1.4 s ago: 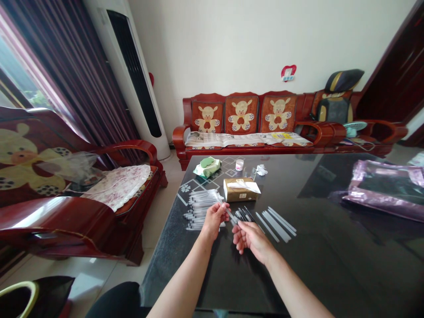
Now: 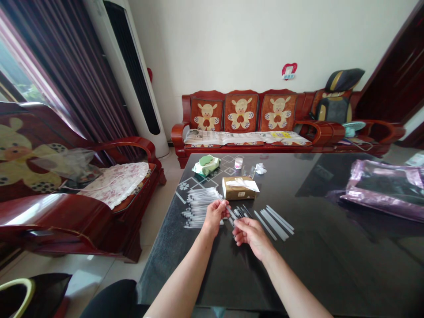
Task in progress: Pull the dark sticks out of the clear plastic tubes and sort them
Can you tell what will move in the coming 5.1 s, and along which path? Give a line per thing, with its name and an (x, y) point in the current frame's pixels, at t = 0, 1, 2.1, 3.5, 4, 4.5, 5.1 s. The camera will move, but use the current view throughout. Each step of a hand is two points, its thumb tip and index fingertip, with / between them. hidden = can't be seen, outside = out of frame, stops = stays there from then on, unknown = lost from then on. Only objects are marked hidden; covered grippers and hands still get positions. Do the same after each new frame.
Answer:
clear plastic tube: (228, 210) (225, 208) (215, 200) (233, 217) (234, 216) (237, 217) (275, 211)
thin dark stick: (235, 223) (260, 221) hidden hidden hidden hidden hidden
left hand: (226, 202)/(228, 205) (226, 202)/(226, 205) (215, 195)/(215, 197) (228, 201)/(231, 205) (230, 200)/(232, 205) (230, 200)/(233, 205) (236, 214)/(236, 217)
right hand: (236, 219)/(235, 225) (263, 221)/(266, 228) unknown

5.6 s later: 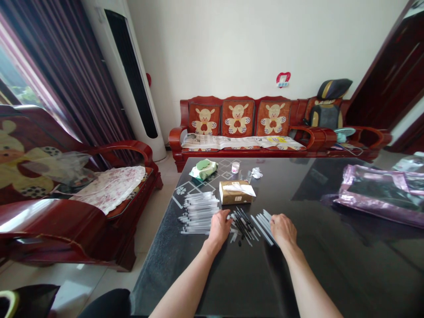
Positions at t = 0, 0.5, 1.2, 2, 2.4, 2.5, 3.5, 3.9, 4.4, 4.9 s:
clear plastic tube: hidden (212, 227) (220, 212) (226, 216) (226, 215) (226, 215) (225, 215) (223, 214) (224, 213) (216, 206)
thin dark stick: hidden hidden hidden hidden hidden hidden (233, 227) (247, 222) (238, 221) (252, 225)
left hand: (229, 220)/(232, 215) (213, 228)/(217, 225) (214, 199)/(213, 200) (224, 206)/(223, 210) (224, 206)/(224, 209) (223, 205)/(223, 209) (223, 204)/(223, 208) (222, 205)/(221, 210) (225, 206)/(224, 210) (215, 201)/(214, 204)
right hand: (272, 220)/(271, 223) (255, 218)/(255, 225) (233, 225)/(229, 233) (235, 223)/(231, 233) (235, 223)/(233, 231) (236, 222)/(232, 231) (235, 224)/(234, 233) (253, 225)/(254, 231) (241, 222)/(238, 227) (258, 232)/(258, 238)

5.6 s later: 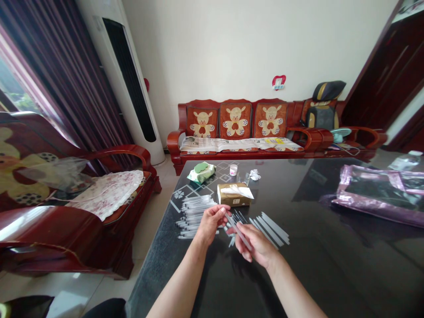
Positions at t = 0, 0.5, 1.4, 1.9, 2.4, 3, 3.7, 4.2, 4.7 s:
clear plastic tube: (237, 230) (231, 224) (232, 224) (269, 218) (265, 217) hidden hidden hidden hidden
clear plastic tube: hidden hidden hidden hidden hidden (210, 231) (211, 211) (224, 218) (222, 217)
left hand: (226, 208)/(230, 208) (227, 210)/(229, 211) (221, 204)/(222, 209) (228, 214)/(229, 212) (231, 222)/(233, 214) (210, 232)/(212, 229) (209, 199)/(207, 197) (218, 207)/(219, 206) (219, 206)/(219, 209)
right hand: (239, 224)/(231, 234) (234, 225)/(233, 236) (232, 227)/(234, 237) (271, 217)/(270, 221) (265, 221)/(267, 223) (257, 218)/(259, 224) (232, 226)/(229, 235) (233, 224)/(229, 236) (231, 232)/(234, 238)

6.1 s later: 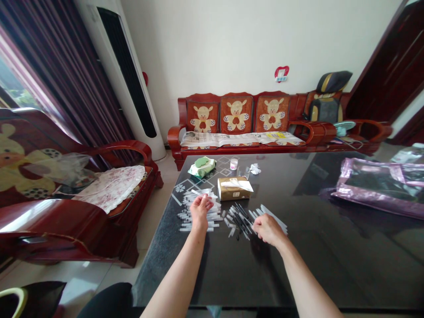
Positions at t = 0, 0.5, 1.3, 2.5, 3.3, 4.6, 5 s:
clear plastic tube: (210, 202) (228, 209) (233, 213) (235, 224) (233, 215) (233, 213) (240, 227)
left hand: (209, 195)/(209, 198) (230, 207)/(230, 204) (230, 202)/(230, 204) (230, 206)/(232, 206) (228, 203)/(230, 204) (230, 203)/(231, 204) (231, 205)/(233, 205)
right hand: (254, 227)/(257, 235) (240, 214)/(237, 223) (234, 215)/(235, 226) (235, 218)/(229, 227) (234, 217)/(231, 227) (233, 217)/(234, 227) (237, 215)/(228, 225)

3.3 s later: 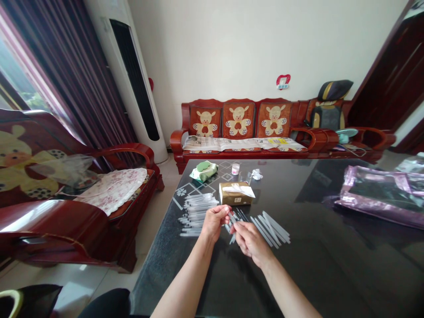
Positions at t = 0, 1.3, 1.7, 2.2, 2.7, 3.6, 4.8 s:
clear plastic tube: (234, 221) (234, 220) (241, 234) (239, 228) (269, 220) hidden hidden
left hand: (230, 209)/(231, 209) (232, 209)/(232, 210) (233, 210)/(234, 211) (221, 204)/(222, 206) (230, 225)/(229, 224) (220, 219)/(221, 216) (206, 203)/(207, 202)
right hand: (235, 223)/(232, 233) (234, 223)/(235, 233) (239, 221)/(229, 232) (239, 226)/(238, 234) (269, 220)/(271, 226) (252, 225)/(253, 229) (239, 226)/(239, 235)

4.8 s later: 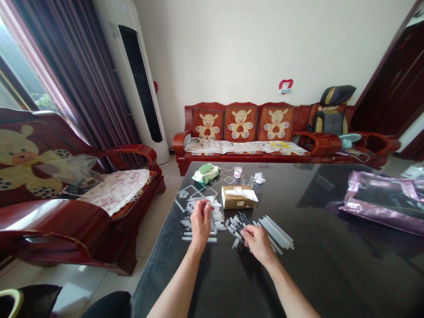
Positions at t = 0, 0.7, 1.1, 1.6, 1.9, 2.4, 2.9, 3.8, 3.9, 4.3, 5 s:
clear plastic tube: (207, 208) (222, 218) (222, 219) (222, 220) (222, 219) (222, 218) (221, 218) (218, 217) (215, 217) (215, 216) (210, 214)
thin dark stick: hidden hidden hidden hidden hidden hidden (232, 233) (233, 235) (241, 230) (247, 233) (247, 233)
left hand: (210, 206)/(211, 205) (220, 217)/(223, 213) (220, 216)/(223, 217) (220, 217)/(223, 218) (221, 217)/(224, 218) (220, 217)/(223, 218) (219, 216)/(222, 218) (216, 214)/(218, 217) (214, 214)/(216, 215) (215, 214)/(216, 215) (210, 213)/(212, 213)
right hand: (242, 229)/(243, 239) (239, 226)/(234, 239) (235, 230)/(231, 242) (235, 229)/(230, 241) (232, 233)/(233, 242) (232, 231)/(234, 240) (232, 231)/(234, 238) (235, 235)/(238, 241) (244, 232)/(246, 239) (252, 234)/(254, 240) (252, 237)/(253, 244)

